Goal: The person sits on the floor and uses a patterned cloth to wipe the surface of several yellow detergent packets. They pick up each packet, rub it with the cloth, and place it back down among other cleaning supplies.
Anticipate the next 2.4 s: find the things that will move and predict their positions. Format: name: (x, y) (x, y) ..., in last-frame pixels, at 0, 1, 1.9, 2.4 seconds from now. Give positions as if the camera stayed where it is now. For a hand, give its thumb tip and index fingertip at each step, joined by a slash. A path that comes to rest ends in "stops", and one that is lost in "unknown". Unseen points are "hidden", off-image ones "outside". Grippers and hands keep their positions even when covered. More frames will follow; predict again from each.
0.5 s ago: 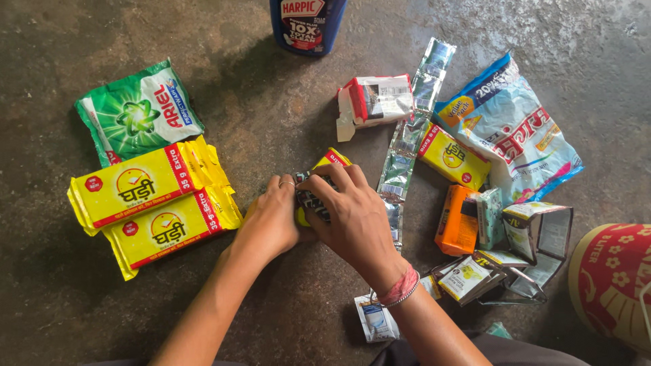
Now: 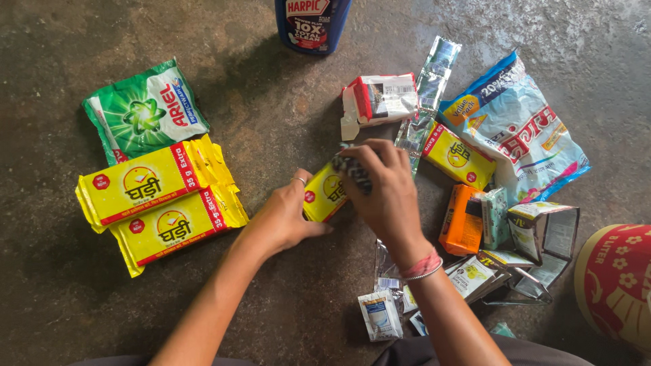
small yellow detergent bar packet: (330, 189) (341, 187) (340, 176) (340, 174)
black and white patterned cloth: (353, 173) (380, 167) (384, 163) (340, 203)
left hand: (328, 230)/(311, 182) (333, 216)/(328, 170) (335, 215)/(315, 171) (329, 221)/(321, 165)
right hand: (344, 177)/(347, 152) (361, 171)/(367, 151) (363, 164)/(378, 150) (330, 210)/(336, 188)

